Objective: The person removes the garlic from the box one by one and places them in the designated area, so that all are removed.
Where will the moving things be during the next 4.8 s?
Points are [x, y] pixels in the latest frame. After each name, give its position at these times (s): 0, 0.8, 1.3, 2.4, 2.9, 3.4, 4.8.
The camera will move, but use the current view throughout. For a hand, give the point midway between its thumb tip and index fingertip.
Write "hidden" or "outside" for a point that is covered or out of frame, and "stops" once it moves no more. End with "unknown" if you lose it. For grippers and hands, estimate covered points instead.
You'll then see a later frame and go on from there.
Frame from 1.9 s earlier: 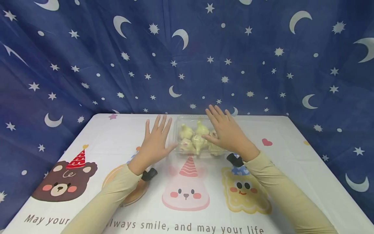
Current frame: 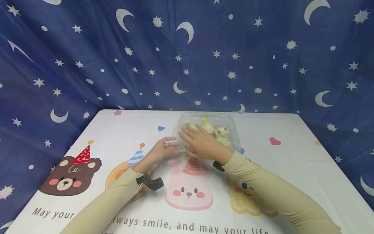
clear plastic clamshell box: [207, 133] [208, 132] [208, 132] [209, 131] [208, 132] [205, 131] [193, 127]
garlic bulb: [221, 132] [221, 132] [221, 132] [221, 132] [221, 132] [219, 130] [211, 129]
garlic bulb: [223, 144] [223, 144] [223, 144] [223, 144] [223, 144] [220, 140] [207, 139]
left hand: [176, 145] [179, 146] [179, 146] [180, 145] [180, 145] [174, 143] [201, 147]

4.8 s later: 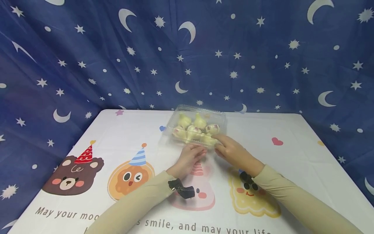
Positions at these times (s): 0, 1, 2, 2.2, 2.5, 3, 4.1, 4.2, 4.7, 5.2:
left hand: [203, 147] [219, 149] [217, 147] [217, 147] [217, 146] [217, 146] [213, 143] stops
right hand: [215, 148] [221, 148] [220, 147] [220, 147] [220, 145] [221, 144] [216, 140] [219, 141] [219, 140] [219, 134]

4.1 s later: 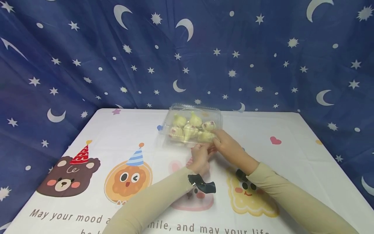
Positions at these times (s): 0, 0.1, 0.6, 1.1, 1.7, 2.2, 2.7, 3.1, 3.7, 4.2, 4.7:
clear plastic clamshell box: [191, 125] [191, 126] [191, 126] [192, 126] [193, 126] [194, 126] [194, 124] [195, 124] [203, 139] [204, 144] [204, 145]
garlic bulb: [209, 126] [209, 126] [209, 126] [209, 126] [209, 126] [209, 126] [209, 126] [212, 129] [221, 147] [223, 150] [223, 150]
garlic bulb: [206, 136] [206, 136] [206, 136] [206, 136] [206, 136] [206, 136] [206, 136] [209, 141] [220, 161] [222, 165] [223, 165]
left hand: [211, 143] [211, 143] [211, 144] [210, 143] [206, 144] [170, 142] [162, 126] [168, 128] [171, 149] [171, 156] [171, 154]
right hand: [214, 139] [217, 141] [217, 140] [217, 133] [219, 128] [224, 119] [227, 105] [227, 102] [230, 118] [227, 125] [232, 135]

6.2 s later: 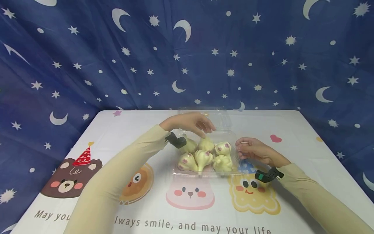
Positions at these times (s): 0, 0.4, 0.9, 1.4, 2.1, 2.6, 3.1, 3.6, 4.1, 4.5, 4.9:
garlic bulb: [223, 149] [223, 149] [223, 149] [223, 148] [224, 147] [226, 140] [225, 131] [217, 125] [196, 124] [181, 124] [165, 125]
left hand: [209, 134] [224, 139] [225, 145] [224, 148] [225, 146] [225, 138] [223, 129] [214, 123] [194, 122] [179, 122] [163, 124]

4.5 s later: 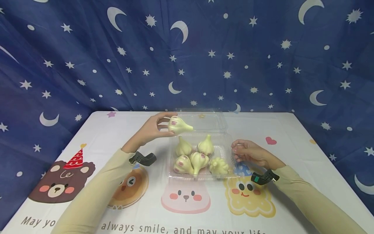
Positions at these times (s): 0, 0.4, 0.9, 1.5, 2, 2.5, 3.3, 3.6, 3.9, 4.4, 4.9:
garlic bulb: [178, 125] [161, 127] [147, 128] [145, 124] [151, 126] [145, 127] [141, 128] stops
left hand: [176, 124] [159, 126] [145, 128] [143, 124] [148, 126] [142, 128] [138, 129] [139, 129] [138, 128] [128, 122] [133, 113]

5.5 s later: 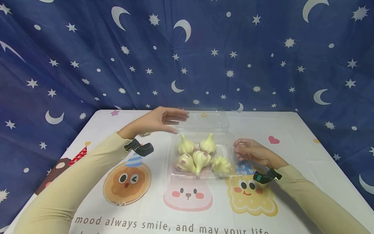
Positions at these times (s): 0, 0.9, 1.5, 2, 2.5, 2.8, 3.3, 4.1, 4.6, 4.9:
garlic bulb: [221, 165] [221, 165] [221, 165] [222, 165] [222, 165] [222, 165] [222, 164] [225, 160] [220, 143] [206, 134]
left hand: [183, 123] [225, 153] [221, 162] [221, 164] [221, 164] [220, 164] [221, 164] [223, 158] [218, 143] [204, 133]

